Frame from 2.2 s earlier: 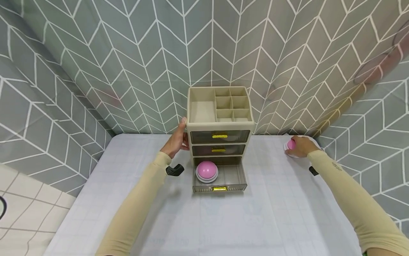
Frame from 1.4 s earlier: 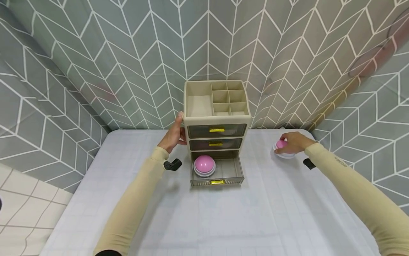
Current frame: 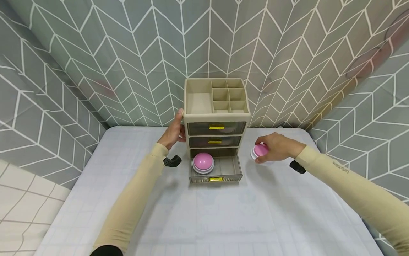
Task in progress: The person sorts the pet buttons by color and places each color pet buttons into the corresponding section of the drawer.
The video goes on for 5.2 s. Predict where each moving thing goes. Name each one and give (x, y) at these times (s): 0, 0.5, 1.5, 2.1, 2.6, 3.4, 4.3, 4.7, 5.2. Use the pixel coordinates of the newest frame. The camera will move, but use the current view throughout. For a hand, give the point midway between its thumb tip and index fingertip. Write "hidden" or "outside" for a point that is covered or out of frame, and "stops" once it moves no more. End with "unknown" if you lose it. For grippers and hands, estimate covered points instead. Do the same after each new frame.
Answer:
pink pet button with white base: (259, 151) (252, 152) (229, 156) (223, 158) (221, 161) (220, 164) stops
right hand: (256, 156) (249, 156) (227, 160) (220, 162) (218, 164) (218, 168) stops

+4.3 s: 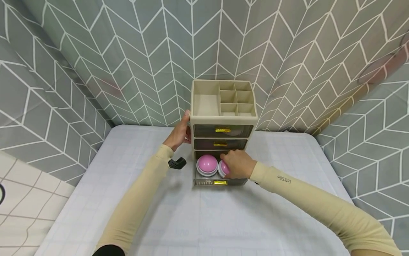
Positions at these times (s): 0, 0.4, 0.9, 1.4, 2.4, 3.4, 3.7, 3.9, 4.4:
right hand: (224, 171) (222, 172) (222, 173) (223, 173) (221, 170) (225, 201) (219, 198) (218, 193) (217, 187)

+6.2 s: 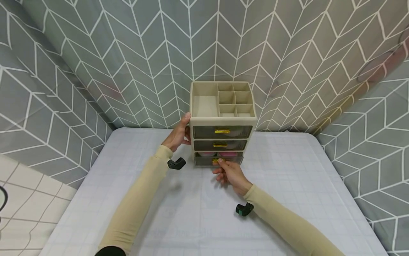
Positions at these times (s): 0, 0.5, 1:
right hand: (215, 163) (215, 159) (222, 168)

